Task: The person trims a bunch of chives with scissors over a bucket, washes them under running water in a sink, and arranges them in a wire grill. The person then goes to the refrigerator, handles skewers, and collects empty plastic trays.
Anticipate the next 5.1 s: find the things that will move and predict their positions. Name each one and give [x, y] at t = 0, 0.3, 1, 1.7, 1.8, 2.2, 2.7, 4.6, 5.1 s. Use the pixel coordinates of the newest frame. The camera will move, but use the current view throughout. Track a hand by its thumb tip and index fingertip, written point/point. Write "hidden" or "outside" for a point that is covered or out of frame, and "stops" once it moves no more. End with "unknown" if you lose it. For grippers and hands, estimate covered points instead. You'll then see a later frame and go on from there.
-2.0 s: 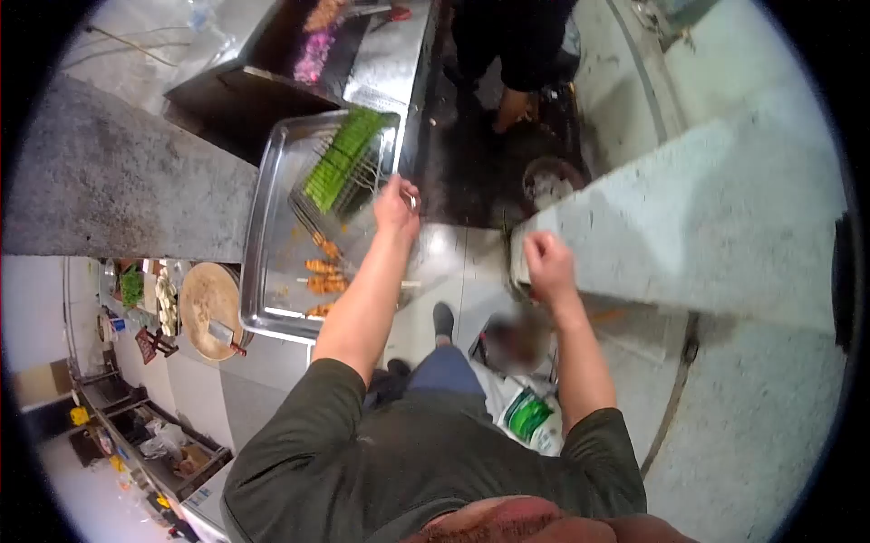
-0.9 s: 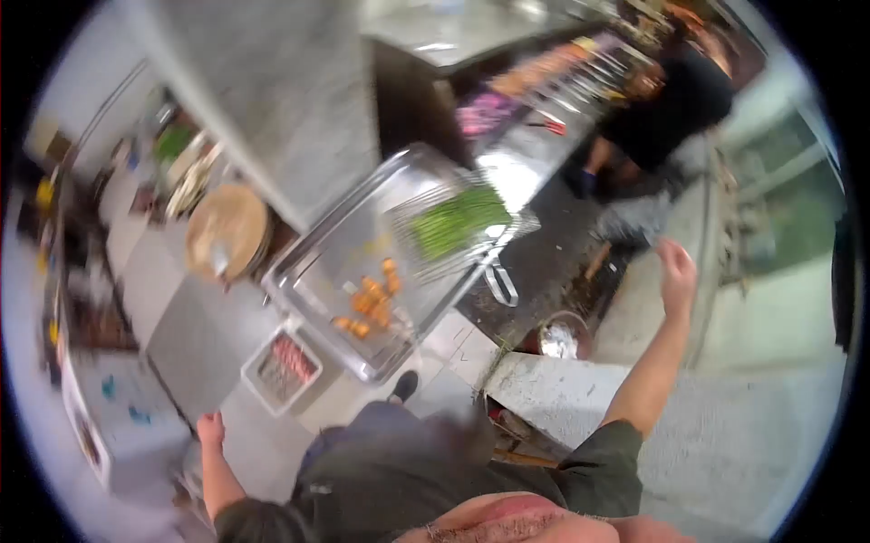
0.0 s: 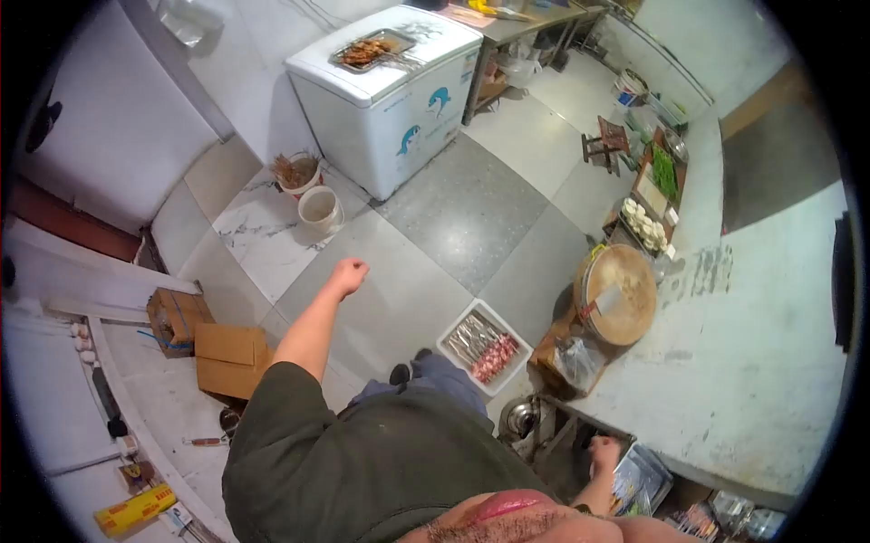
left hand: [366, 270]/[363, 272] [346, 197]/[345, 205] [469, 65]/[463, 70] [528, 20]/[524, 24] [533, 18]/[530, 21] [556, 24]/[554, 27] [590, 23]/[587, 24] [632, 103]/[629, 105] [588, 120]/[588, 126]
right hand: [597, 440]/[595, 444] [674, 316]/[671, 317] [614, 173]/[610, 181] [588, 180]/[587, 186] [602, 134]/[602, 141] [619, 59]/[619, 64] [595, 124]/[595, 127] outside outside

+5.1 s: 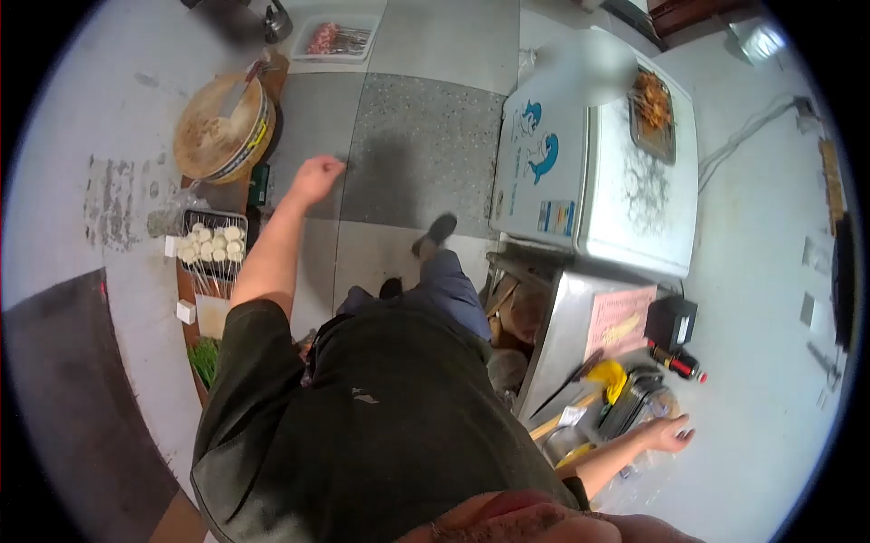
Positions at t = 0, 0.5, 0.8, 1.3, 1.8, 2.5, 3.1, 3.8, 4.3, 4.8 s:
left hand: [338, 167]/[334, 169] [296, 200]/[295, 211] [319, 125]/[317, 133] outside outside outside outside outside outside outside
right hand: [688, 416]/[692, 430] [717, 50]/[730, 58] outside outside unknown

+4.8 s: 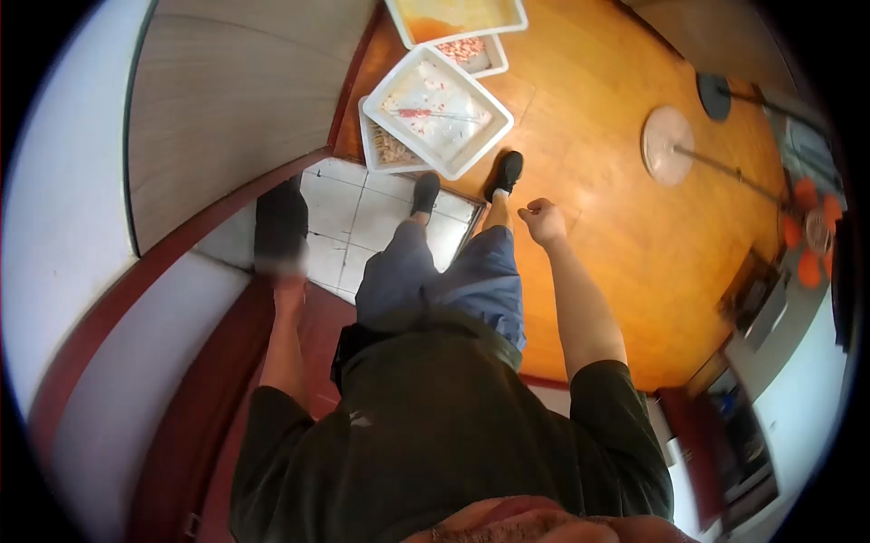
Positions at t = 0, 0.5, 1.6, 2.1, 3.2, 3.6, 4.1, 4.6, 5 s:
raw meat skewers: [426, 114] [425, 115] [451, 98] [712, 62] [766, 59] hidden hidden hidden hidden
left hand: [302, 271]/[304, 278] [435, 181]/[435, 185] [413, 205]/[409, 210] [482, 11]/[474, 18] unknown
right hand: [522, 211]/[531, 207] [468, 124]/[472, 117] [493, 106]/[498, 110] [723, 115]/[717, 122] [785, 108]/[782, 110] unknown

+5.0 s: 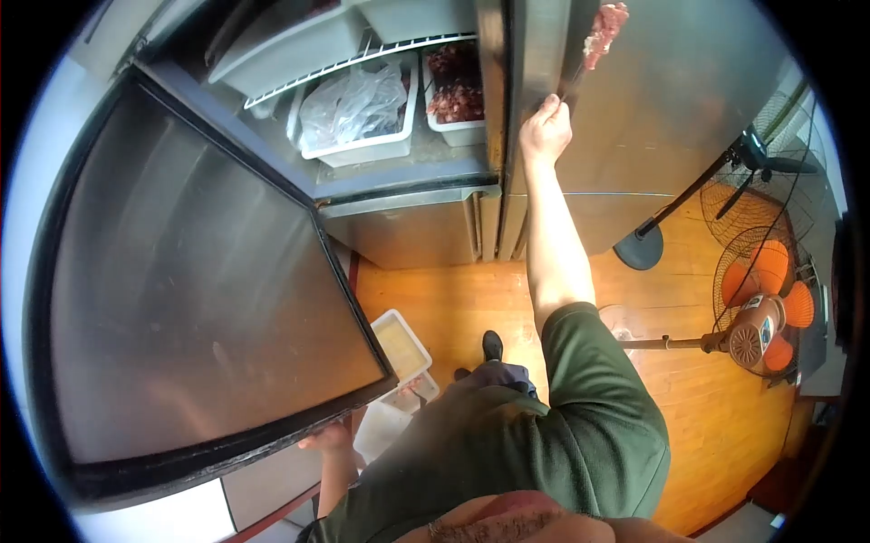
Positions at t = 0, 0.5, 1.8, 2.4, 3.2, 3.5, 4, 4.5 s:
raw meat skewers: [597, 45] [562, 75] [621, 55] [786, 367] [707, 265] [698, 118] [710, 50] [699, 28]
upper left steel refrigerator door: [204, 285] [216, 281] [192, 293] [238, 205] [331, 98] [329, 78] [334, 65] [407, 15]
upper right steel refrigerator door: [639, 88] [639, 88] [653, 83] [753, 215] [786, 243] stops
left hand: [292, 443]/[294, 393] [352, 427]/[334, 368] [331, 427]/[332, 422] [435, 347]/[424, 332] [490, 246]/[479, 222] [499, 199]/[471, 196] [504, 156]/[475, 156] [585, 37]/[575, 36]
right hand: [551, 98]/[546, 104] [538, 137]/[538, 146] [551, 81]/[544, 83] [717, 352]/[714, 328] [664, 336]/[657, 344] [683, 180]/[676, 201] [718, 105]/[712, 101] [715, 85]/[708, 79]

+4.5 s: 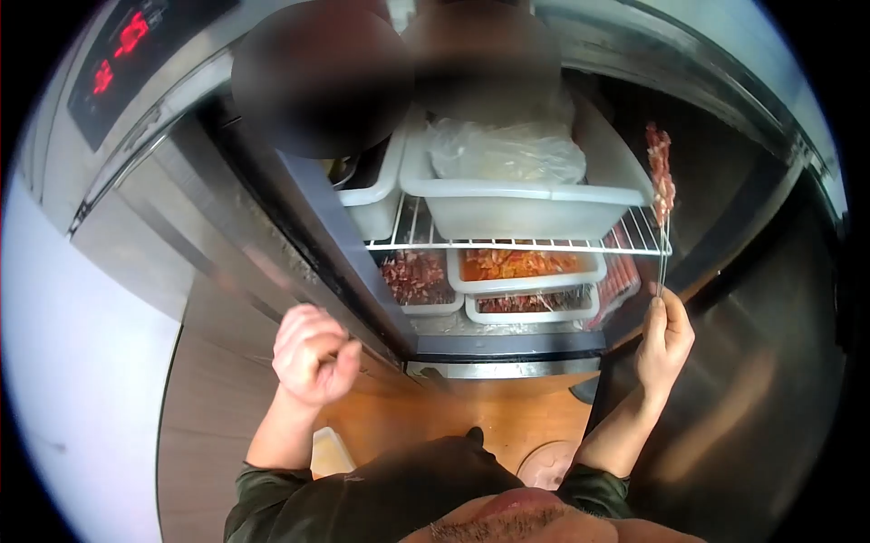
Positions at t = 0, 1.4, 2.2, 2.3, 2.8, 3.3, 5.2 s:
upper left steel refrigerator door: [217, 285] [232, 248] [287, 381] stops
upper right steel refrigerator door: [748, 387] [748, 387] [748, 387] [724, 448] [686, 389] [590, 262] hidden
lower right steel refrigerator door: [510, 380] [510, 380] [510, 380] [510, 380] [510, 380] [510, 380] [593, 458]
lower left steel refrigerator door: [338, 382] [338, 382] [338, 382] [338, 382] [338, 382] [338, 382] [393, 404]
left hand: [361, 337]/[339, 344] [327, 319]/[299, 310] [339, 410]/[324, 396] [349, 455]/[339, 447] outside outside [392, 404]/[378, 389]
right hand: [657, 301]/[651, 288] [375, 118]/[382, 112] outside outside [458, 536]/[468, 523] [406, 385]/[435, 365] [568, 532]/[573, 525]

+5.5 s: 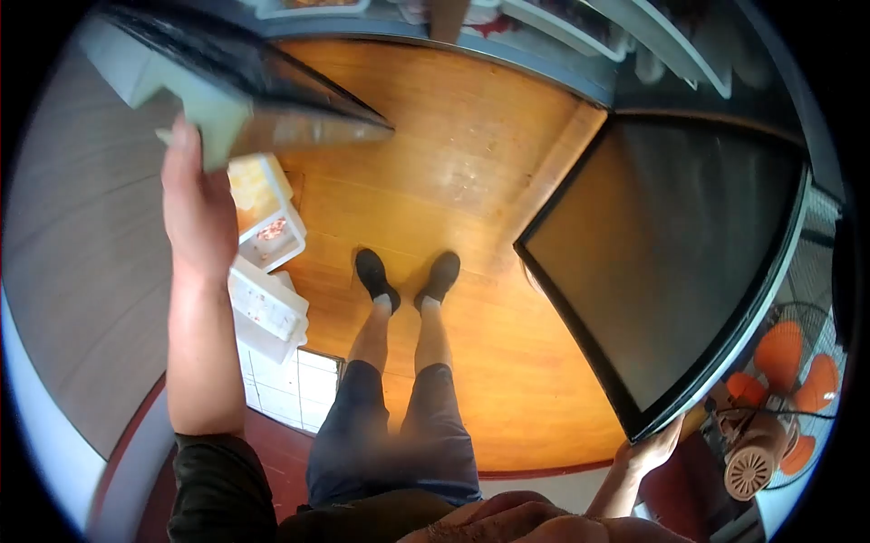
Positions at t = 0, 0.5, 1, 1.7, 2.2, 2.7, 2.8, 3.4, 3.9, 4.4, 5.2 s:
lower right steel refrigerator door: [666, 258] [660, 244] [657, 187] [628, 86] [651, 77] stops
lower left steel refrigerator door: [245, 88] [240, 160] [222, 181] [198, 125] [186, 181] [192, 188] [200, 177] [201, 86] [227, 39] [214, 23] [214, 23]
left hand: [181, 131]/[211, 94] [130, 296]/[168, 234] [124, 340]/[149, 296] [123, 338]/[118, 313] [112, 327]/[124, 308] [104, 329]/[122, 307] [106, 331]/[123, 308] [114, 336]/[113, 323] [123, 319]/[129, 282] [243, 390]/[253, 382] [268, 426]/[279, 427]
right hand: [679, 418]/[675, 398] [655, 419]/[677, 396] [691, 345]/[685, 293] unknown

